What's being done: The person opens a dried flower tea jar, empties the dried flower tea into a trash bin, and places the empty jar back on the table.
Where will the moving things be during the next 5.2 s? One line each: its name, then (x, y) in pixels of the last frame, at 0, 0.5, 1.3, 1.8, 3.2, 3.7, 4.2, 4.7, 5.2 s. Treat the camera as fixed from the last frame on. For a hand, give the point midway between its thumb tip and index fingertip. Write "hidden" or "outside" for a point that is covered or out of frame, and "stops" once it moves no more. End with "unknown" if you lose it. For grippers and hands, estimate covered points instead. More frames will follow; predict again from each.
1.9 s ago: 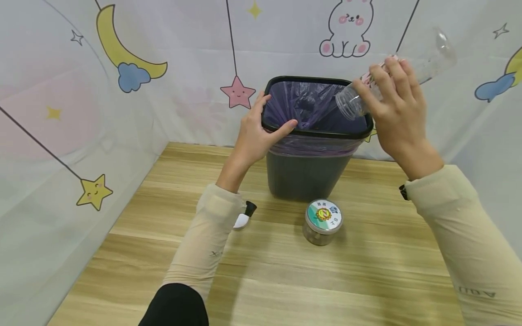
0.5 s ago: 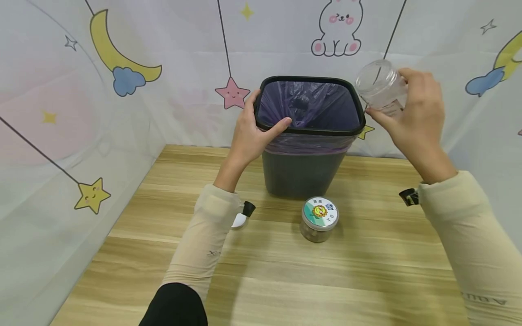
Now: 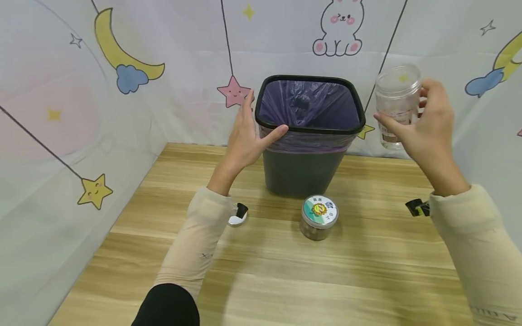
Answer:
tall clear plastic jar: (397, 106) (407, 130) (326, 200) (279, 211) (285, 206) stops
short clear jar of dried flower tea: (318, 225) (318, 225) (318, 225) (318, 225) (318, 225) (318, 225) (318, 225) (332, 224) (333, 221)
left hand: (263, 108) (245, 136) (253, 174) (251, 193) (255, 234) (286, 252) (317, 228) (330, 210) (326, 208)
right hand: (386, 102) (394, 124) (314, 181) (275, 196) (278, 194) (329, 193) (334, 209) (320, 215) (312, 217)

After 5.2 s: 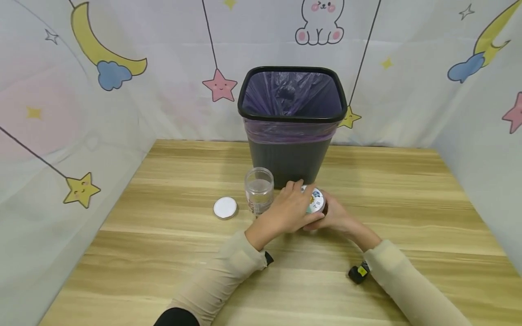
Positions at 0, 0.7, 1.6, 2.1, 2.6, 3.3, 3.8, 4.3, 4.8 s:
short clear jar of dried flower tea: (318, 210) (323, 208) (332, 197) (327, 194) (322, 191) (319, 194) (321, 195) (327, 192) (331, 195)
round lid with sunflower label: (312, 199) (317, 196) (326, 184) (323, 179) (317, 177) (316, 178) (318, 177) (324, 176) (325, 176)
left hand: (314, 198) (317, 197) (329, 184) (326, 181) (323, 180) (323, 181) (325, 180) stops
right hand: (300, 208) (304, 205) (312, 192) (307, 190) (303, 188) (303, 187) (305, 185) (310, 184) (311, 186)

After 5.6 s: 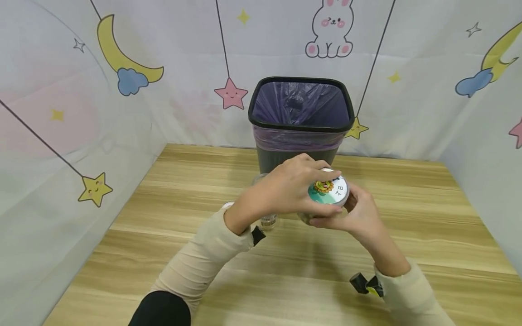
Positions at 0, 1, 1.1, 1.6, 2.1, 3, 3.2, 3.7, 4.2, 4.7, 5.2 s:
short clear jar of dried flower tea: (325, 205) (325, 211) (325, 206) (331, 200) (325, 211) (325, 206) (325, 210) (323, 210) (325, 208) (319, 220) (319, 211)
round lid with sunflower label: (328, 188) (329, 193) (329, 188) (332, 185) (328, 193) (326, 189) (326, 193) (324, 193) (326, 192) (319, 205) (320, 196)
left hand: (333, 194) (332, 199) (332, 195) (334, 189) (330, 197) (324, 192) (321, 196) (323, 196) (326, 196) (319, 210) (321, 200)
right hand: (312, 199) (316, 205) (315, 200) (320, 196) (317, 205) (318, 200) (317, 204) (314, 203) (317, 203) (310, 216) (311, 207)

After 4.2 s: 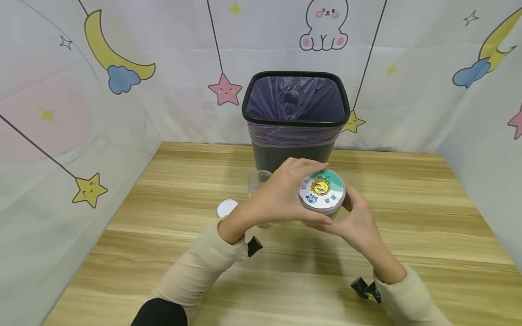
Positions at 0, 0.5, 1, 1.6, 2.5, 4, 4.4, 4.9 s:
short clear jar of dried flower tea: (321, 205) (315, 217) (316, 208) (314, 213) (325, 209) (359, 210) stops
round lid with sunflower label: (321, 189) (316, 201) (318, 191) (315, 197) (317, 194) (310, 213) stops
left hand: (322, 193) (315, 208) (316, 197) (314, 200) (317, 197) (307, 216) (305, 216) (305, 220)
right hand: (313, 200) (306, 213) (307, 203) (310, 206) (315, 208) (350, 210) stops

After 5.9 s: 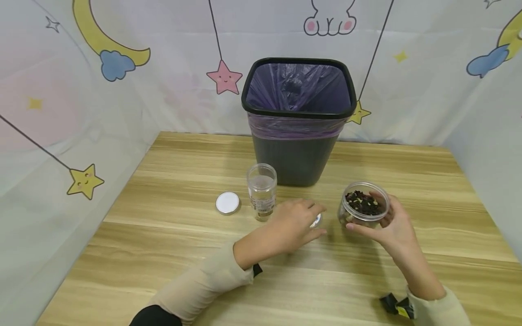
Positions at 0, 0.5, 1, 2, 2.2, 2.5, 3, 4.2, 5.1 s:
short clear jar of dried flower tea: (364, 207) (365, 209) (370, 206) (390, 165) (397, 142) (394, 115) (394, 83) (365, 52) (354, 52)
left hand: (320, 219) (289, 180) (234, 97) (245, 78) (245, 76) (245, 74) (260, 87) (262, 94) unknown
right hand: (352, 207) (355, 208) (360, 205) (374, 167) (381, 147) (380, 121) (379, 92) (356, 59) (350, 54)

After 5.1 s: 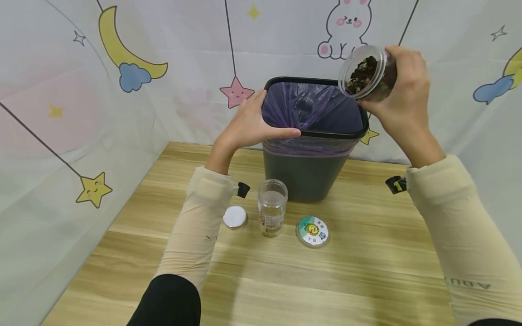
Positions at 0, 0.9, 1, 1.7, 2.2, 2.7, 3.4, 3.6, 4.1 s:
short clear jar of dried flower tea: (369, 74) (359, 76) (359, 77) (357, 81) (363, 80) (364, 85) (359, 84) stops

